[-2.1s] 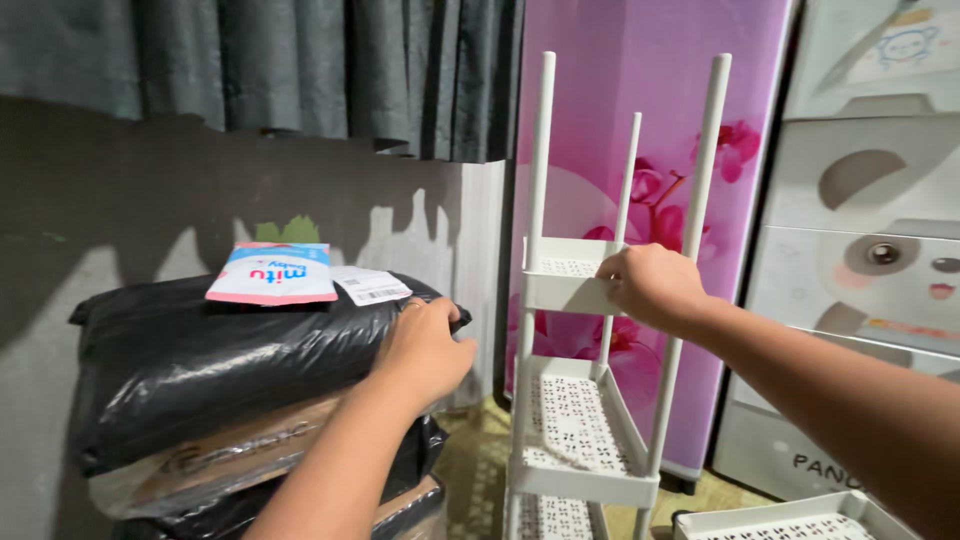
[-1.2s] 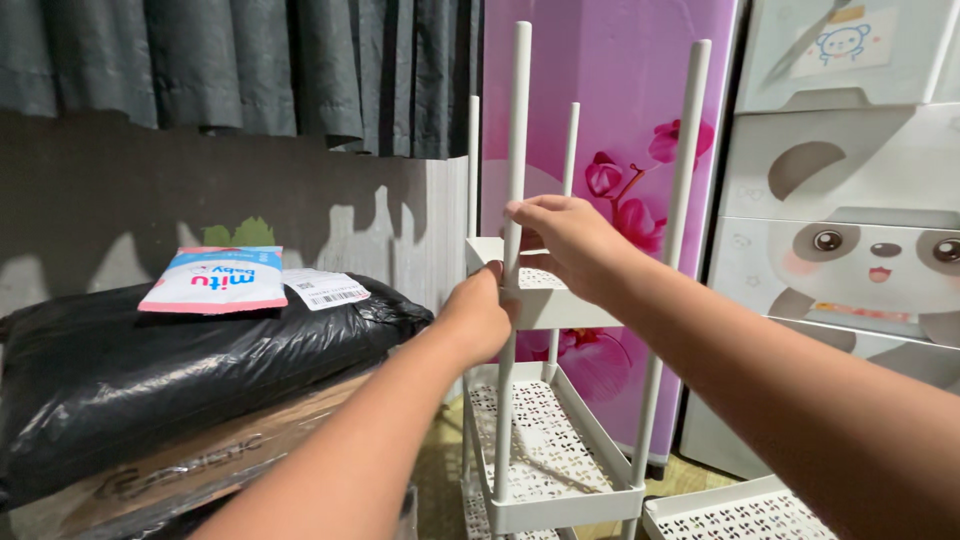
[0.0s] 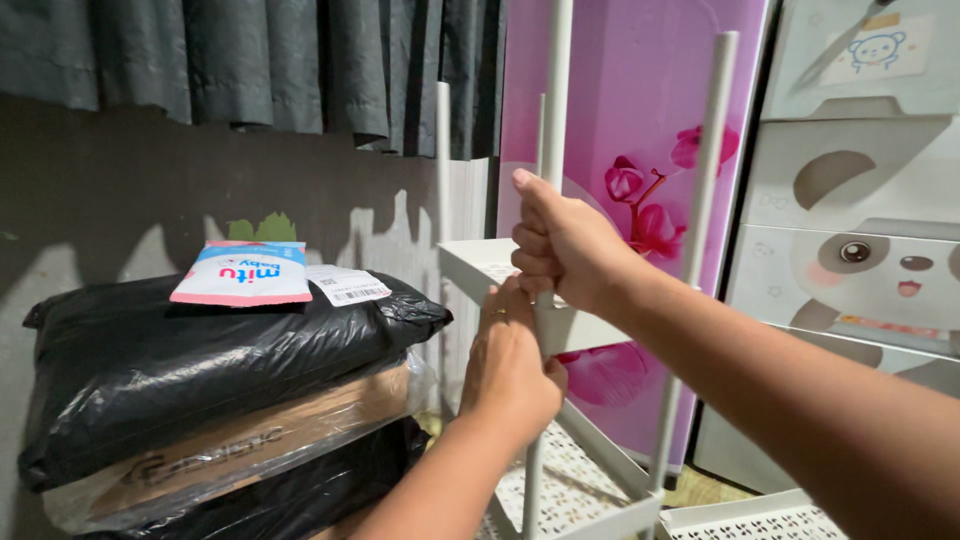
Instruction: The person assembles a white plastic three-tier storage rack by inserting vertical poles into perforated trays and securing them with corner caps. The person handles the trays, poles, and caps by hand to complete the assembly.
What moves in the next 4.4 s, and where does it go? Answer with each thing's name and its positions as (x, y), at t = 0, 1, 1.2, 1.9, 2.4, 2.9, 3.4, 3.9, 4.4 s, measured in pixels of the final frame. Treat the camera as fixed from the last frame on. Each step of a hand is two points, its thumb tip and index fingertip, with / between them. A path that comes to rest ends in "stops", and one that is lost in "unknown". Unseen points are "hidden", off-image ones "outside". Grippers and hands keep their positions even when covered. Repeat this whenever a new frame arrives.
white tiered storage rack: (547, 382) (558, 388) (568, 383) (590, 388) (598, 384) stops
white plastic pole: (554, 135) (587, 158) (589, 153) (765, 171) (806, 171) stops
left hand: (552, 366)/(512, 284) (561, 376)/(535, 324) (572, 369)/(545, 308) (655, 368)/(663, 291) (695, 399)/(692, 296) (720, 364)/(687, 294) (724, 382)/(690, 293) (711, 386)/(689, 293) (721, 355)/(687, 290)
right hand: (521, 173)/(556, 225) (564, 174)/(586, 243) (557, 205)/(564, 240) (724, 213)/(747, 248) (776, 217)/(769, 248) (776, 199)/(789, 253) (773, 215)/(775, 253) (770, 204)/(791, 254) (764, 217)/(765, 251)

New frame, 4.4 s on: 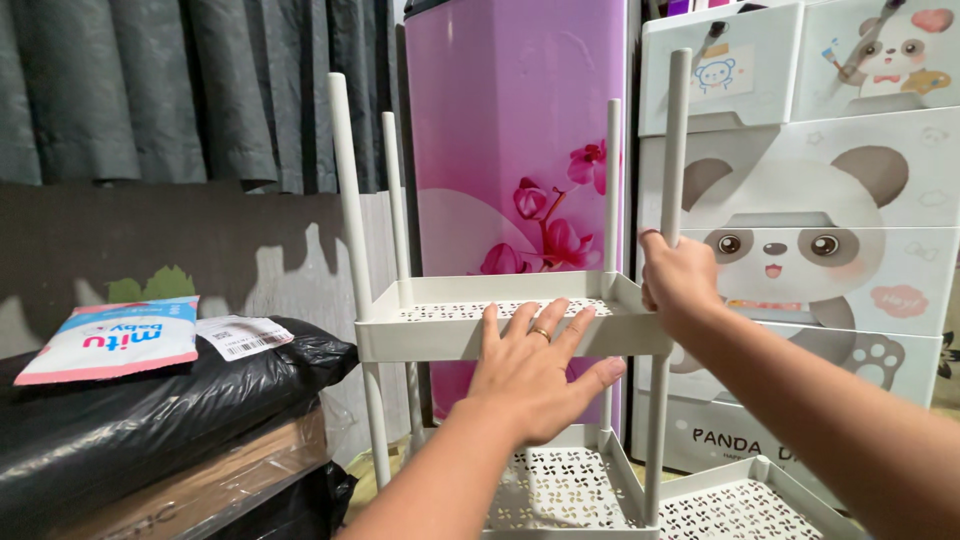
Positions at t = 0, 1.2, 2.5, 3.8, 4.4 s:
left hand: (616, 366)/(585, 305) (602, 315)/(572, 311) (598, 316)/(570, 319) (603, 318)/(576, 316) (606, 315)/(578, 317)
right hand: (644, 228)/(649, 259) (655, 238)/(655, 268) (639, 234)/(675, 259) (646, 243)/(683, 264) (644, 234)/(650, 267)

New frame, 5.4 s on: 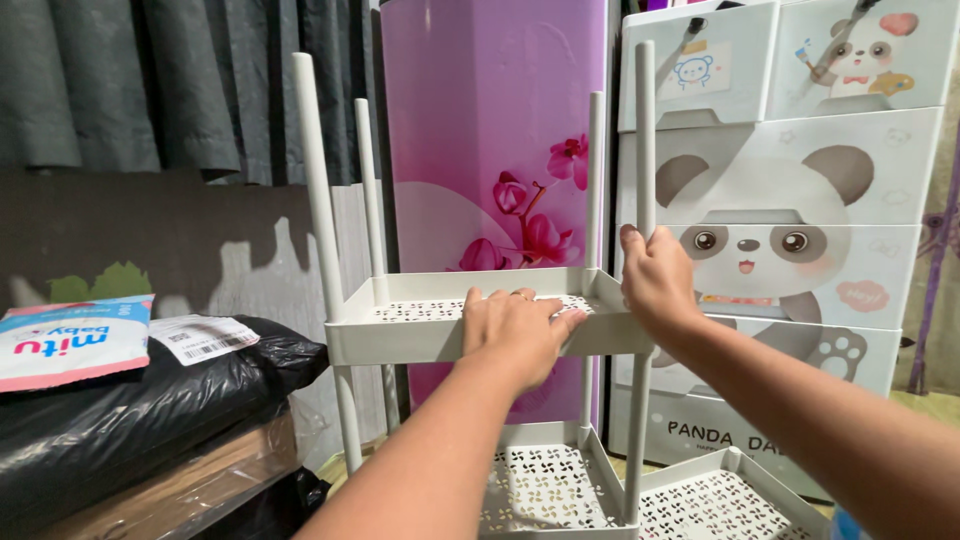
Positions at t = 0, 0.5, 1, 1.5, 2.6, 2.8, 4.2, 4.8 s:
white tiered storage rack: (489, 405) (490, 405) (496, 408) (502, 414) (487, 416) (480, 416) (443, 421) (452, 429)
white plastic pole: (646, 177) (686, 157) (766, 458) (687, 539) (680, 526) stops
white plastic pole: (318, 187) (318, 187) (318, 187) (318, 187) (318, 187) (318, 187) (318, 187) (493, 185)
left hand: (580, 313)/(558, 311) (577, 313)/(556, 315) (575, 310)/(547, 318) (572, 312)/(546, 307) (553, 321)/(526, 315) (495, 334)/(481, 311) (389, 360)/(361, 322) (503, 380)/(488, 336)
right hand: (629, 228)/(634, 258) (648, 226)/(651, 231) (762, 507)/(756, 499) (693, 525)/(694, 533) (647, 302)/(632, 316) (606, 314)/(617, 292) (535, 340)/(546, 287) (477, 274)/(480, 287)

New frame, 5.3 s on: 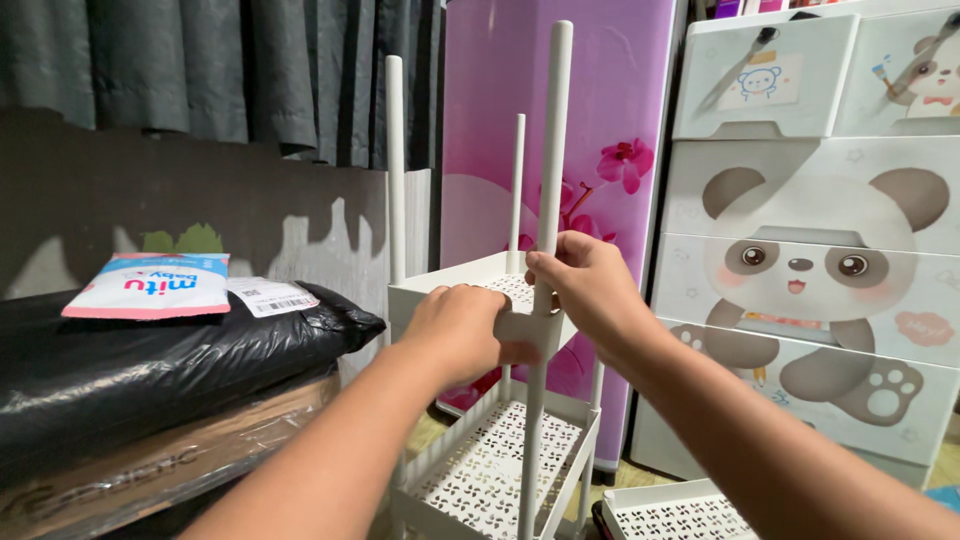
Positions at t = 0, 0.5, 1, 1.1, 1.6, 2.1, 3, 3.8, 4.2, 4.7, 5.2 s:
white tiered storage rack: (498, 393) (476, 397) (470, 396) stops
white plastic pole: (552, 165) (584, 166) (577, 166) (576, 162) (582, 166) (584, 166) (587, 158) (578, 159) stops
left hand: (532, 358)/(500, 330) (556, 351)/(535, 332) (536, 357)/(523, 335) (522, 342)/(514, 331) (534, 346)/(488, 323) (553, 341)/(499, 324) (545, 340)/(496, 324) (520, 326)/(500, 307) (533, 307)/(497, 294) (549, 309)/(492, 317) (541, 311)/(490, 319)
right hand: (533, 254)/(528, 261) (548, 214)/(575, 246) (545, 242)/(553, 252) (546, 241)/(554, 252) (548, 224)/(574, 255) (559, 229)/(558, 256) (568, 232)/(563, 254) (555, 232)/(554, 256) (545, 228)/(569, 256) (548, 213)/(557, 234) (542, 232)/(553, 251)

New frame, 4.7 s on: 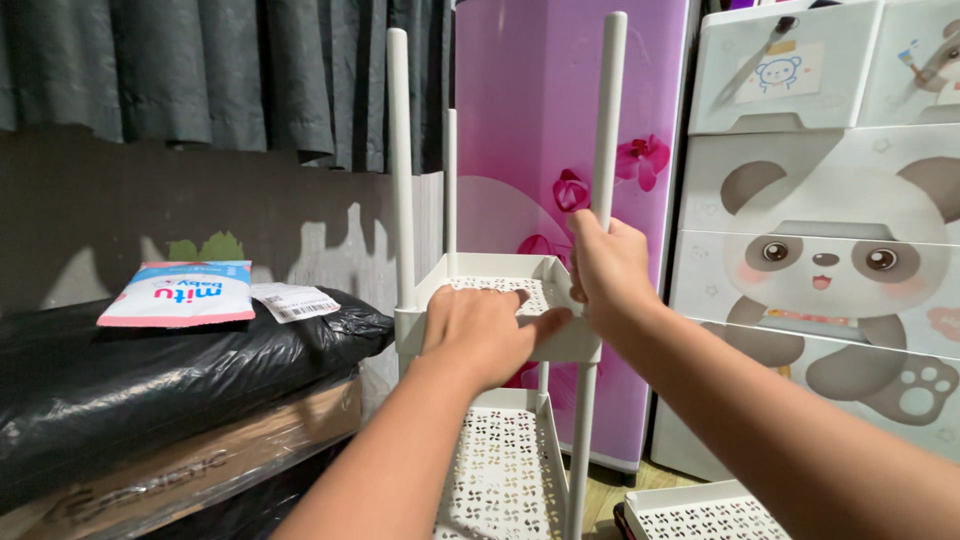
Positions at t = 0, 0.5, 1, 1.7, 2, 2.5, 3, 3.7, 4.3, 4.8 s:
right hand: (574, 219)/(584, 240) (568, 239)/(579, 258) (573, 234)/(588, 259) (586, 224)/(580, 253) (572, 230)/(596, 255) (582, 239)/(587, 247) (577, 226)/(579, 248) (575, 233)/(588, 249) (572, 236)/(574, 244) (566, 225)/(593, 243)

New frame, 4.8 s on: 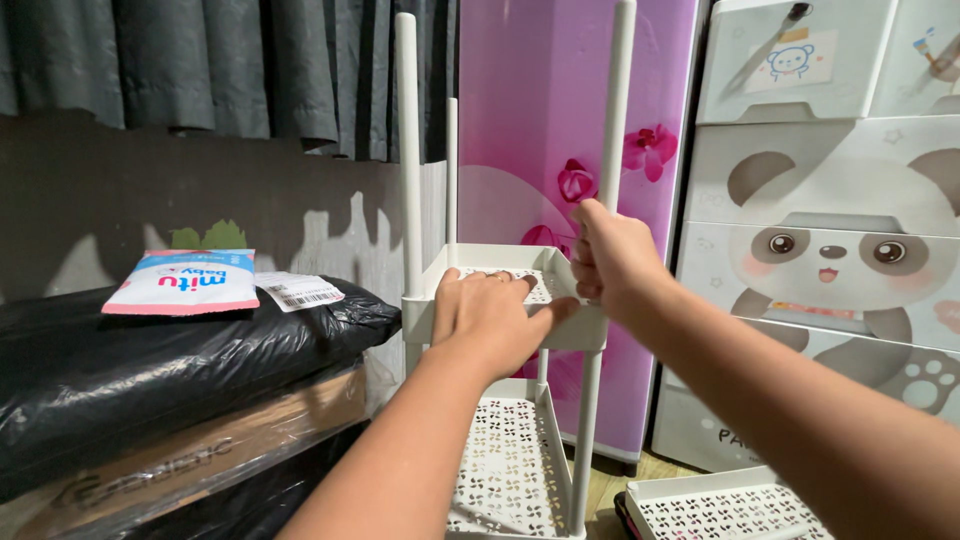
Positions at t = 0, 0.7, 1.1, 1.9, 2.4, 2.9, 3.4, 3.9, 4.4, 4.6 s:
white tiered storage rack: (499, 390) (499, 395) (498, 393) (498, 392) (497, 391) (499, 387) (516, 394) (535, 397) stops
white plastic pole: (612, 147) (608, 158) (601, 152) (597, 152) (621, 162) (623, 159) (771, 306) (789, 503) outside outside
left hand: (575, 308)/(520, 306) (574, 312)/(518, 305) (558, 309)/(526, 258) (565, 306)/(524, 262) (560, 334)/(523, 311) (562, 340)/(526, 322) (590, 327)/(536, 317) (600, 306)/(564, 289) (599, 307)/(559, 304) (600, 307)/(559, 307)
right hand: (573, 216)/(601, 234) (584, 227)/(582, 255) (573, 230)/(600, 250) (578, 244)/(587, 235) (586, 249)/(604, 272) (587, 249)/(595, 267) (706, 352)/(703, 367) (748, 502)/(751, 506) outside outside

